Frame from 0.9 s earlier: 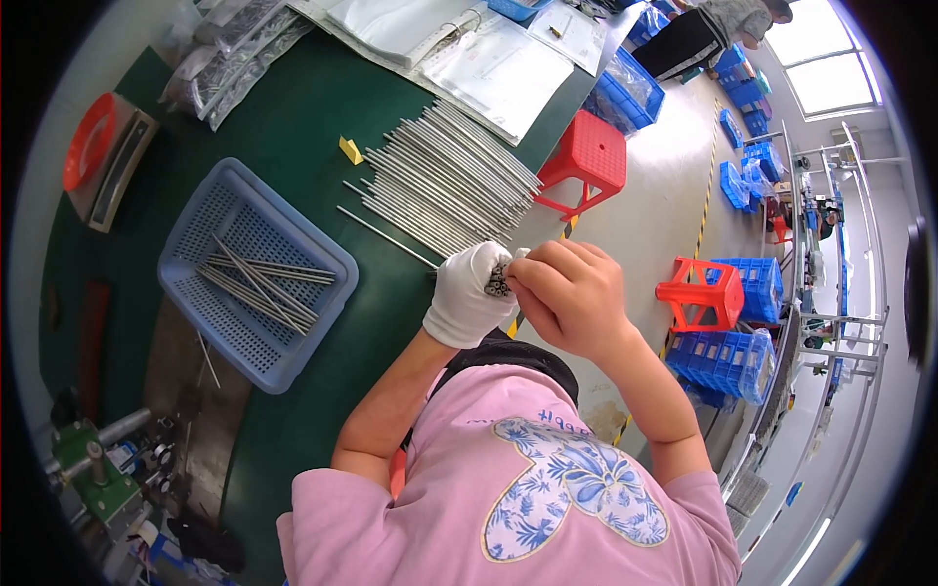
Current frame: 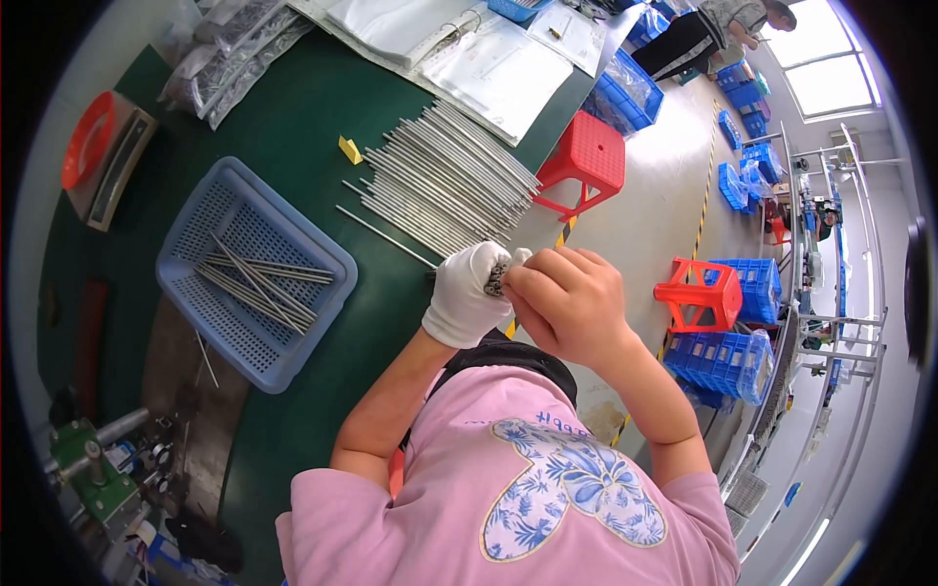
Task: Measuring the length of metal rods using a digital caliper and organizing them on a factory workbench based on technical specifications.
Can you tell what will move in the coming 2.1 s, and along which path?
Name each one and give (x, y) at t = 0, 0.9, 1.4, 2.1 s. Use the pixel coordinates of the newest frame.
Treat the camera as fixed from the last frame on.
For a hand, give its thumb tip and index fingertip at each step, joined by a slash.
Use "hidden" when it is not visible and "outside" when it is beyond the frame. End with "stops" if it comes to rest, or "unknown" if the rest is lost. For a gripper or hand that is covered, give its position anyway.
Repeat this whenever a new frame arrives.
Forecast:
right hand: (514, 289)/(515, 282) (532, 289)/(540, 283) (528, 295)/(534, 288) (533, 296)/(539, 291)

